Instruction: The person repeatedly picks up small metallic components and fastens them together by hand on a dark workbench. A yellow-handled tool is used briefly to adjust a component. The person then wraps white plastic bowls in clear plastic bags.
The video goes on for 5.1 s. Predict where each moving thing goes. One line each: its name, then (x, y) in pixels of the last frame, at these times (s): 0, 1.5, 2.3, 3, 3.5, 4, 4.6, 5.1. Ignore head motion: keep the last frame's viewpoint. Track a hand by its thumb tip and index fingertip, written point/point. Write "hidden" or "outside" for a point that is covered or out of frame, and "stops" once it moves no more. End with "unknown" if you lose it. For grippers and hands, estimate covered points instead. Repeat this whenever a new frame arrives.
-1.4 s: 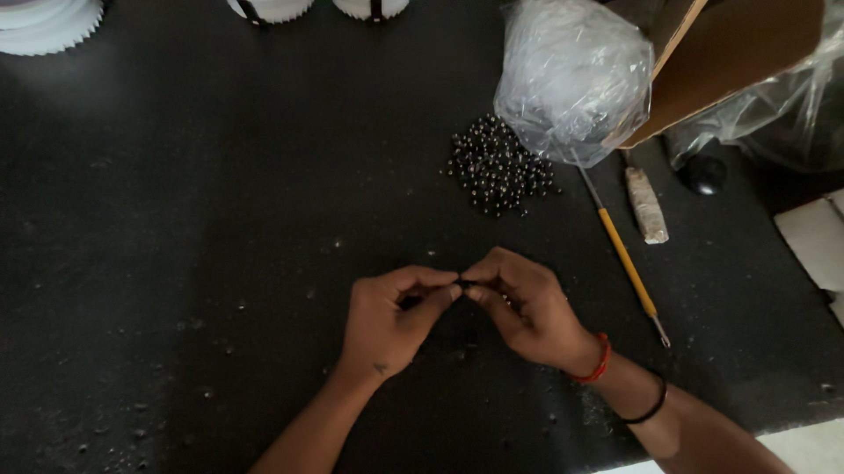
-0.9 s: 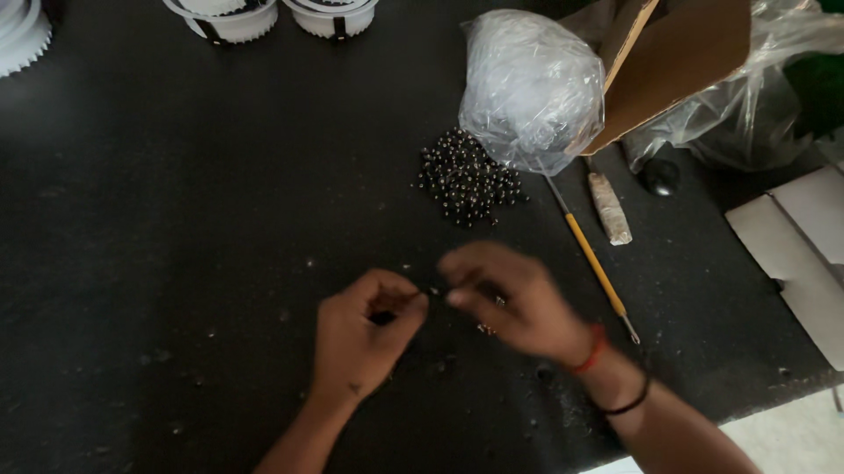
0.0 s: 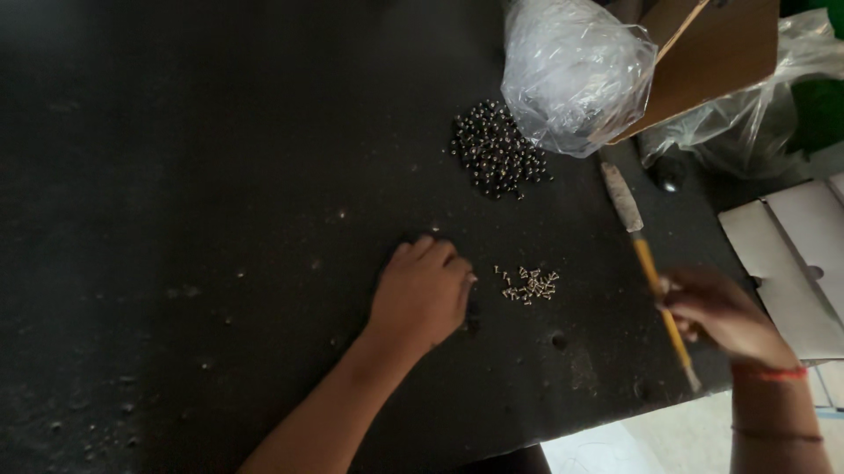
yellow-handled metal tool: (655, 283) (626, 205) (610, 207) (616, 209) (600, 201) (594, 199) (595, 213) (578, 212)
left hand: (468, 278)/(462, 273) (464, 259)/(467, 235) (474, 281)/(474, 265) (471, 269)/(461, 263) (467, 279)/(465, 276) stops
right hand: (656, 293)/(657, 298) (588, 222)/(592, 206) (572, 226)/(577, 206) (576, 226)/(585, 208) (565, 221)/(571, 207) (561, 218)/(566, 201) (546, 232)/(562, 215) (528, 242)/(539, 226)

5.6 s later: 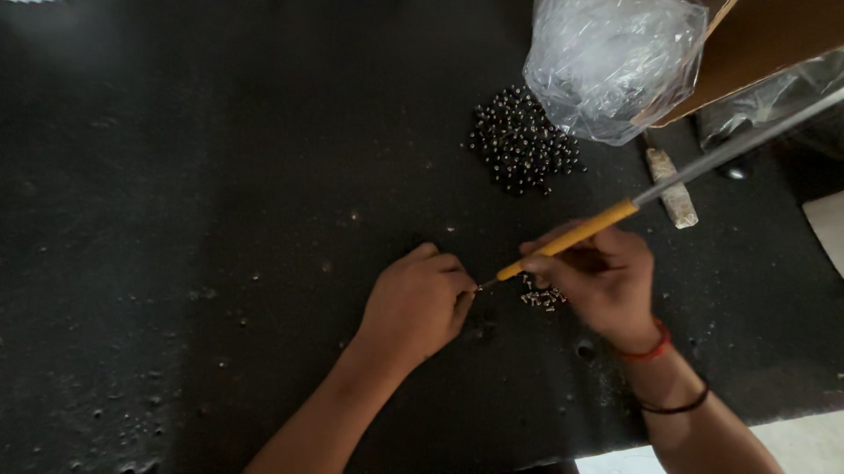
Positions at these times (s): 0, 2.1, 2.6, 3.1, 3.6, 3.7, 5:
yellow-handled metal tool: (593, 225) (568, 220) (589, 211) (589, 198) (578, 190) (560, 193) (576, 183)
small black bead with metal pin: (476, 288) hidden (496, 285) (489, 281) stops
right hand: (536, 261)/(543, 237) (562, 287)/(552, 263) (540, 266)/(537, 239) (534, 262)/(530, 231) (531, 249)/(526, 227) (512, 254)/(520, 233) (521, 250)/(524, 222)

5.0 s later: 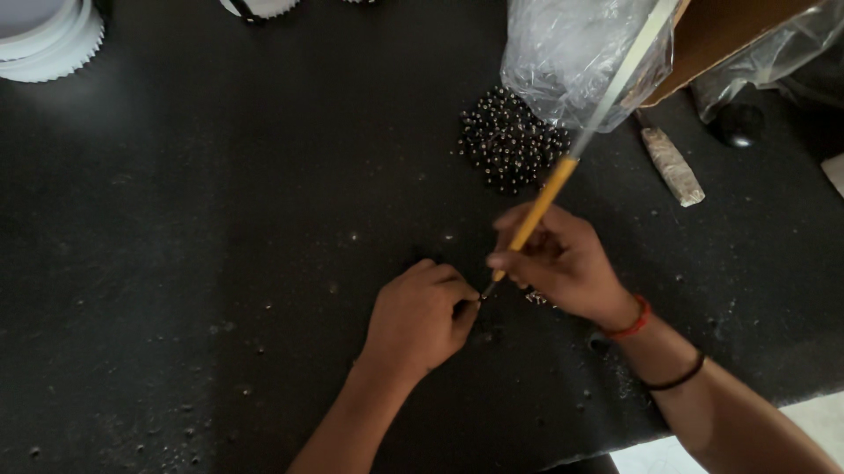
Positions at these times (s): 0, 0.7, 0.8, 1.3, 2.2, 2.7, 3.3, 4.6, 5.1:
yellow-handled metal tool: (551, 188) (565, 194) (562, 201) (582, 200) (723, 195) (651, 228) stops
small black bead with metal pin: (481, 298) (482, 298) (481, 296) (482, 297) (471, 280) (472, 273) hidden hidden hidden
left hand: (473, 305)/(469, 299) (472, 307)/(468, 301) (473, 307)/(468, 299) (473, 305)/(469, 299) (465, 285)/(462, 276) (464, 279)/(459, 268) (457, 274)/(452, 263) (439, 236)/(432, 238) (428, 242)/(423, 243)
right hand: (507, 263)/(507, 234) (521, 266)/(507, 238) (510, 267)/(508, 247) (515, 266)/(506, 252) (722, 242)/(740, 192) (682, 246)/(686, 206) (520, 247)/(510, 232) (612, 185)/(609, 187) (580, 187)/(578, 185)

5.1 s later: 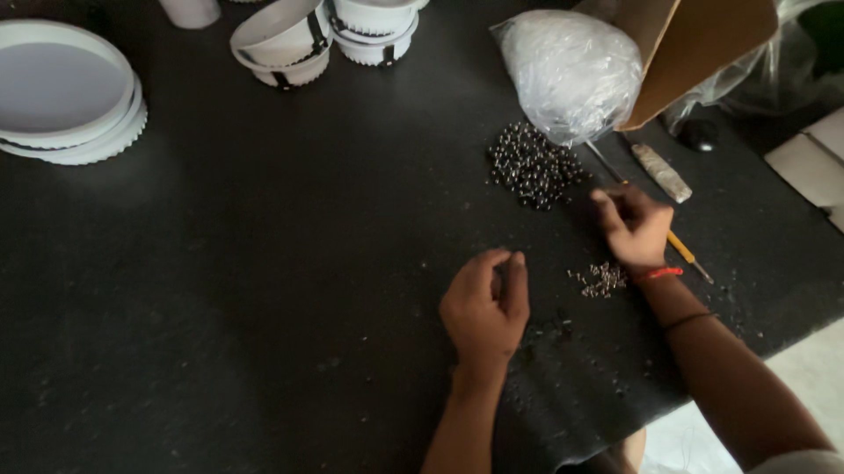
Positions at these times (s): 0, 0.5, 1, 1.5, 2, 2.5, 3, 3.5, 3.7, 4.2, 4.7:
left hand: (515, 255)/(506, 257) (516, 258)/(505, 252) (502, 251)/(495, 243) (512, 287)/(502, 275) (541, 281)/(537, 263) (565, 286)/(563, 273) (561, 286)/(562, 280) (559, 286)/(556, 277) (560, 288)/(557, 274) (571, 289)/(571, 282) (569, 288)/(565, 258)
right hand: (608, 197)/(605, 195) (623, 207)/(612, 206) (593, 267)/(584, 253) (589, 275)/(584, 270) (585, 282)/(581, 273) (588, 284)/(580, 272) (590, 280)/(582, 272) (589, 285)/(584, 272) (589, 295)/(587, 281) (586, 292)/(575, 282) (586, 289)/(577, 274)

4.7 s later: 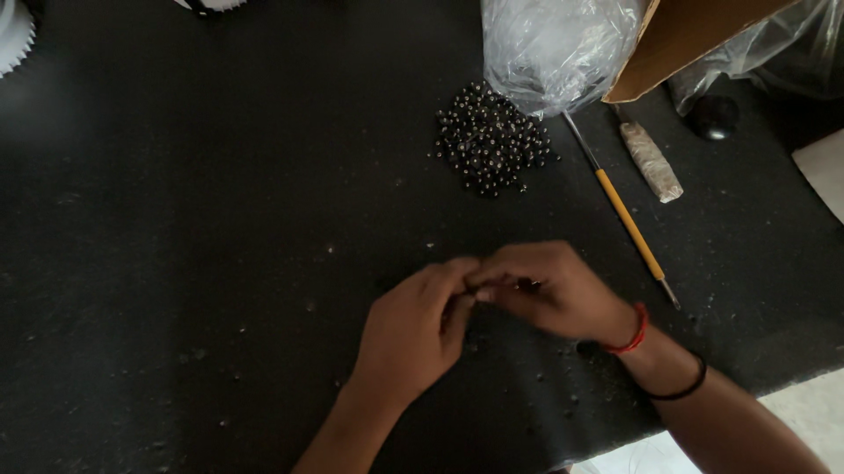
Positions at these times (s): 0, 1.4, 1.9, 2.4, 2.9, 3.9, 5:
left hand: (468, 296)/(469, 261) (460, 286)/(461, 272) (460, 289)/(460, 271) (462, 289)/(461, 276) (469, 296)/(470, 282) (465, 293)/(468, 282) (466, 292)/(477, 291)
right hand: (487, 300)/(479, 281) (512, 296)/(497, 286) (531, 270)/(518, 259) (521, 282)/(518, 268) (488, 303)/(485, 287) (504, 292)/(492, 272) (496, 298)/(482, 286)

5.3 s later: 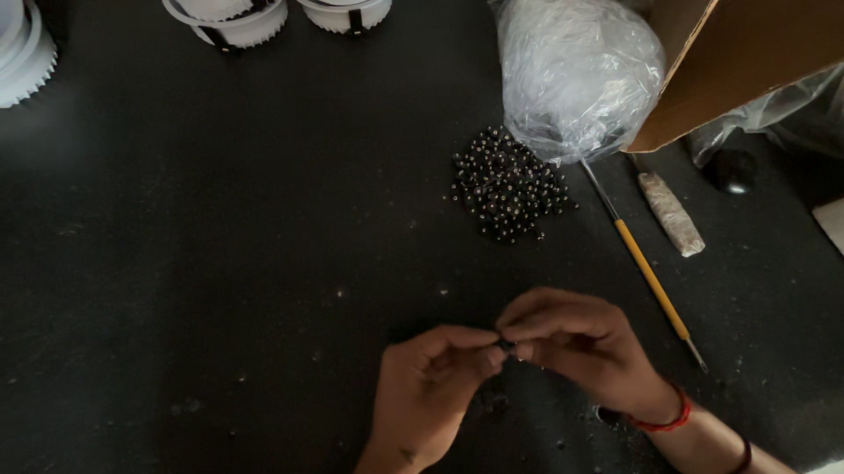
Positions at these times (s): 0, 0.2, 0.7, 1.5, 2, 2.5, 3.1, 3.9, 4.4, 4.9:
small black bead: (505, 345) (505, 342) (509, 338) (502, 331) (507, 337) (505, 339) (483, 318) (490, 332) (495, 334) (499, 336)
left hand: (490, 354)/(497, 341) (491, 354)/(497, 340) (494, 347)/(498, 336) (488, 340)/(488, 328) (496, 343)/(494, 334) (496, 342)/(492, 332) (475, 331)/(475, 312) (482, 341)/(482, 321) (485, 343)/(484, 325) (490, 343)/(491, 326)
right hand: (526, 349)/(510, 338) (526, 348)/(514, 344) (530, 345)/(506, 322) (520, 343)/(503, 315) (518, 343)/(507, 323) (515, 337)/(506, 324) (612, 265)/(598, 254) (589, 299)/(590, 288) (668, 329)/(614, 300) outside

